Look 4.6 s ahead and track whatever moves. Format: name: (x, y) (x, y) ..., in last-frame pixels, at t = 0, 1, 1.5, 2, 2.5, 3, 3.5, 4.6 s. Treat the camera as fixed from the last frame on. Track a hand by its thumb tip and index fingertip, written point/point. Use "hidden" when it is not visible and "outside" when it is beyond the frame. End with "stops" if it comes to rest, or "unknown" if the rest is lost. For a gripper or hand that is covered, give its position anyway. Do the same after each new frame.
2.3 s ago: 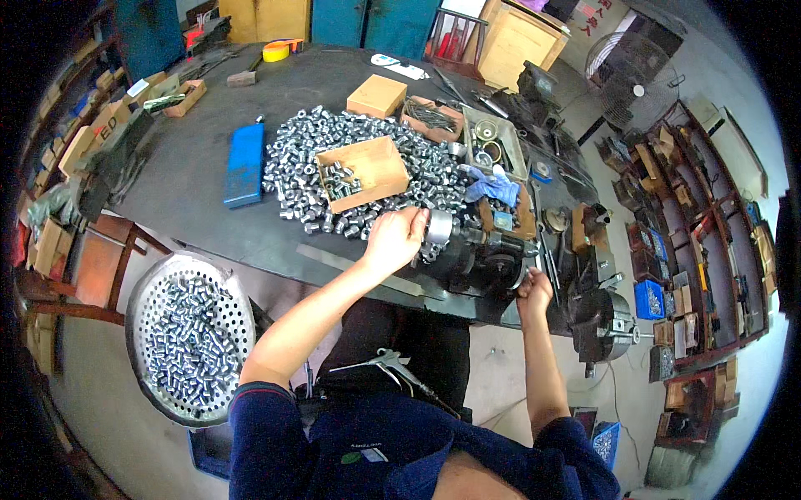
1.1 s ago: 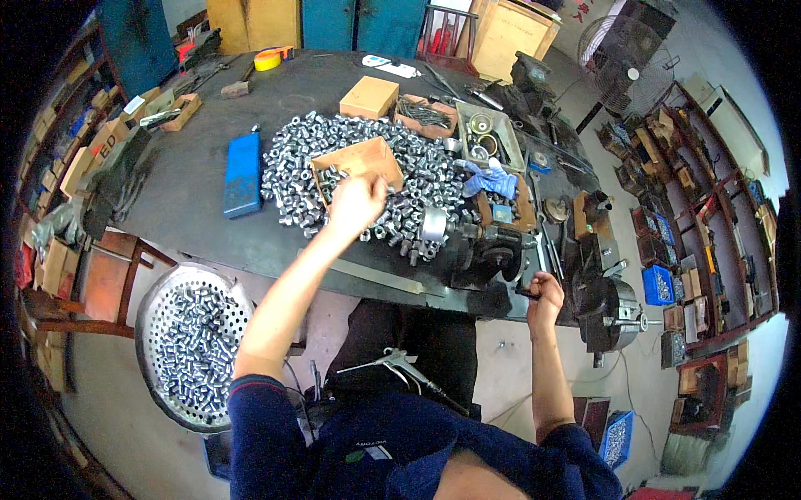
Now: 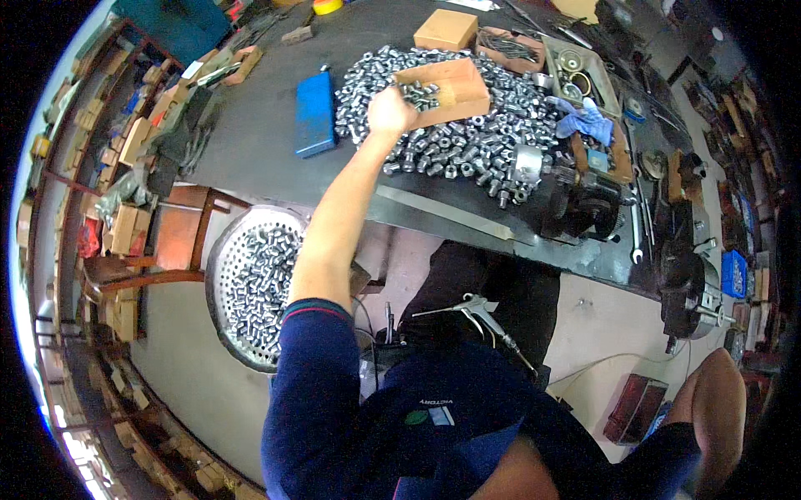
open cardboard box of fittings: (441, 92) (402, 62) (411, 76) (437, 99) (430, 112) (428, 110) (433, 113) (426, 116)
pile of metal fittings: (447, 125) (462, 113) (456, 116) (448, 117) (447, 113) (445, 115) stops
left hand: (406, 108)/(401, 106) (365, 85)/(370, 90) (375, 97)/(379, 97) (398, 116)/(402, 112) (389, 120)/(388, 113) (388, 122)/(388, 111) (391, 121)/(392, 110) (296, 257)/(294, 256)
right hand: (649, 451)/(664, 448) (448, 184)/(447, 133) (410, 177)/(403, 132) (456, 183)/(459, 146) (461, 175)/(464, 131) (464, 178)/(464, 130) (465, 176)/(467, 132) (511, 311)/(506, 281)

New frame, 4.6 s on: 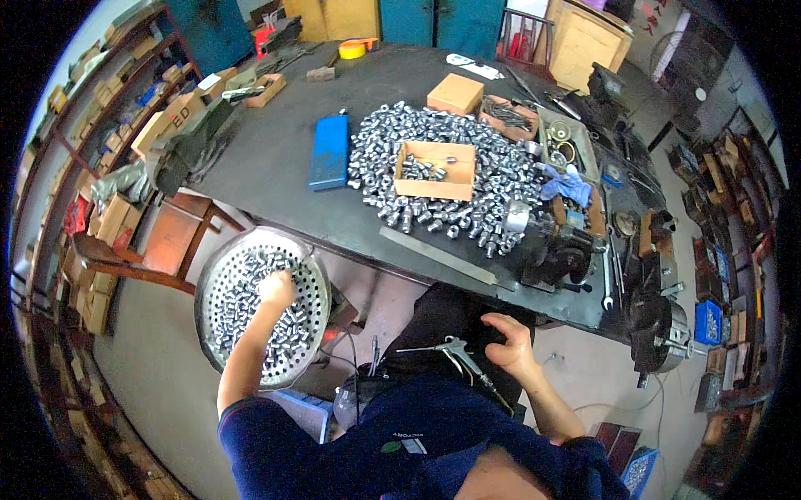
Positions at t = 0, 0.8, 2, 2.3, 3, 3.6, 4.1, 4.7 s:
small steel fitting: (287, 272) (481, 206) (504, 213) (502, 212) (502, 216) (499, 213) (455, 171) hidden
left hand: (290, 283)/(288, 282) (478, 210)/(483, 207) (500, 210)/(503, 210) (500, 209)/(502, 212) (506, 205)/(492, 219) (501, 205)/(489, 220) (471, 167)/(460, 173) (300, 231)/(297, 230)
right hand: (493, 345)/(489, 319) (603, 306)/(598, 297) (606, 272)/(599, 268) (625, 274)/(619, 270) (603, 271)/(596, 267) (638, 241)/(631, 236) (618, 229)/(611, 227) (617, 284)/(610, 277)

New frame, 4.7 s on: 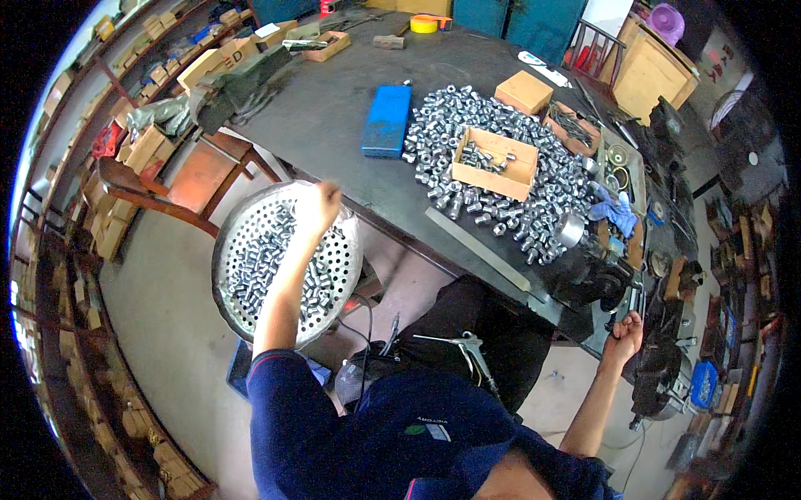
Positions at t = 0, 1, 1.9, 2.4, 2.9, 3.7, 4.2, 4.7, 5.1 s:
small steel fitting: hidden (444, 212) (557, 225) (559, 225) (557, 223) (559, 225) (556, 221) (409, 158) hidden
left hand: (345, 193)/(341, 191) (439, 219)/(443, 207) (553, 224)/(557, 221) (555, 224)/(559, 223) (558, 218)/(543, 234) (563, 218)/(547, 230) (555, 209)/(542, 221) (412, 166)/(404, 163) (313, 239)/(313, 235)
right hand: (639, 321)/(634, 313) (637, 315)/(630, 310) (641, 320)/(634, 315) (641, 317)/(635, 313) (668, 270)/(660, 262) (631, 293)/(626, 289) (644, 315)/(640, 309) (671, 299)/(667, 290) (638, 318)/(634, 312)

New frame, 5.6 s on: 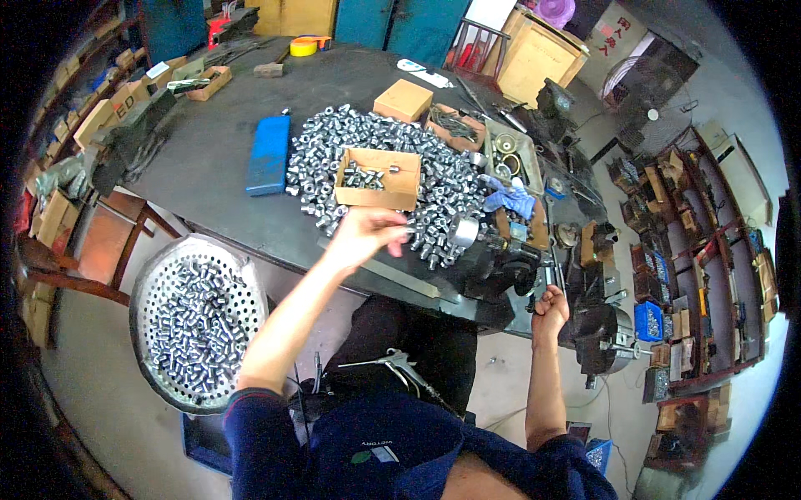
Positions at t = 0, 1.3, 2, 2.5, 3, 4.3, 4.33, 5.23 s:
small steel fitting: (408, 230) (450, 227) (451, 227) (448, 228) (445, 228) hidden hidden hidden
left hand: (401, 234)/(405, 226) (449, 221)/(448, 228) (450, 219)/(436, 233) (451, 220)/(438, 228) (451, 219)/(440, 229) (226, 256)/(221, 255) (220, 268)/(215, 269) (417, 229)/(421, 222)
right hand: (559, 291)/(552, 287) (584, 244)/(574, 239) (545, 245)/(540, 242) (559, 289)/(554, 286) (585, 257)/(579, 251) (555, 292)/(552, 286) stops

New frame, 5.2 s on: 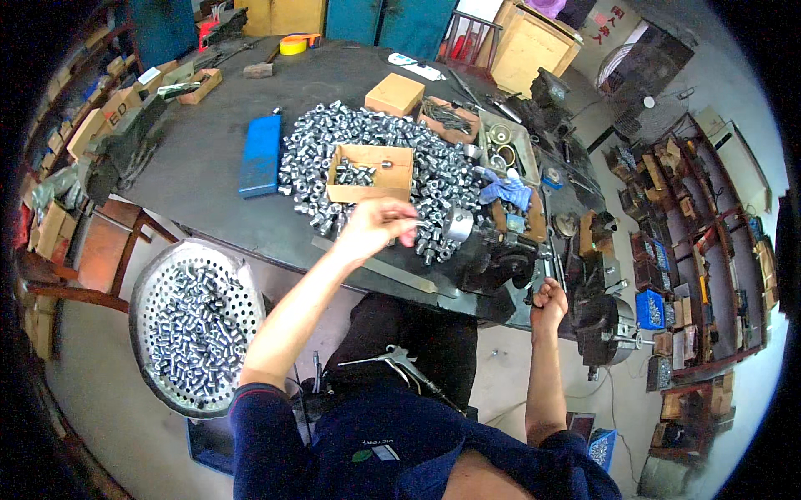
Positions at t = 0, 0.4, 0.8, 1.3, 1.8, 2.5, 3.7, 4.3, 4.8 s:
small steel fitting: (419, 222) (446, 222) (447, 222) (447, 223) (449, 223) (379, 165) hidden hidden hidden
small steel fitting: hidden hidden hidden hidden hidden hidden (391, 222) (446, 222) (404, 220)
left hand: (411, 225)/(415, 217) (443, 223)/(445, 218) (445, 219)/(439, 225) (448, 212)/(435, 226) (448, 210)/(433, 226) (391, 172)/(379, 163) (381, 227)/(384, 219) (444, 225)/(448, 219) (407, 232)/(404, 235)
right hand: (556, 283)/(550, 279) (557, 285)/(550, 281) (588, 247)/(576, 244) (549, 273)/(543, 271) (551, 240)/(545, 237) (551, 233)/(543, 232) (549, 283)/(546, 276) (564, 282)/(558, 279) (576, 228)/(566, 224)

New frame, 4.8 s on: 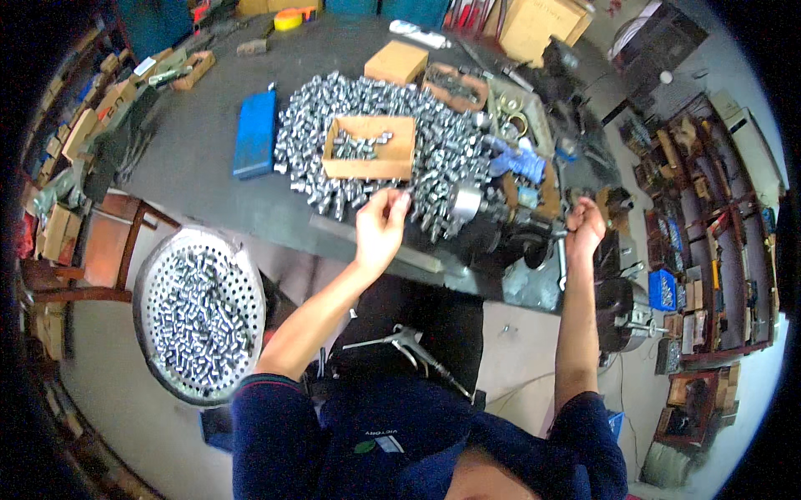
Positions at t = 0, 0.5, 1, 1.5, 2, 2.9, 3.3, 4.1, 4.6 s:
small steel fitting: (403, 195) (199, 290) hidden hidden hidden hidden hidden hidden hidden
small steel fitting: hidden hidden (227, 301) (414, 202) (448, 193) (450, 198) (450, 197) (444, 197) (345, 140)
left hand: (406, 208)/(403, 212) (208, 287)/(208, 278) (231, 309)/(227, 309) (404, 208)/(409, 200) (445, 196)/(448, 192) (447, 191)/(438, 203) (447, 190)/(437, 198) (443, 188)/(433, 207) (351, 157)/(341, 139)
right hand: (591, 202)/(581, 197) (564, 214)/(561, 207) (563, 249)/(556, 247) (559, 255)/(556, 249) (562, 259)/(557, 252) (594, 206)/(584, 199) (561, 248)/(554, 245) (592, 252)/(581, 248) (597, 216)/(591, 208)

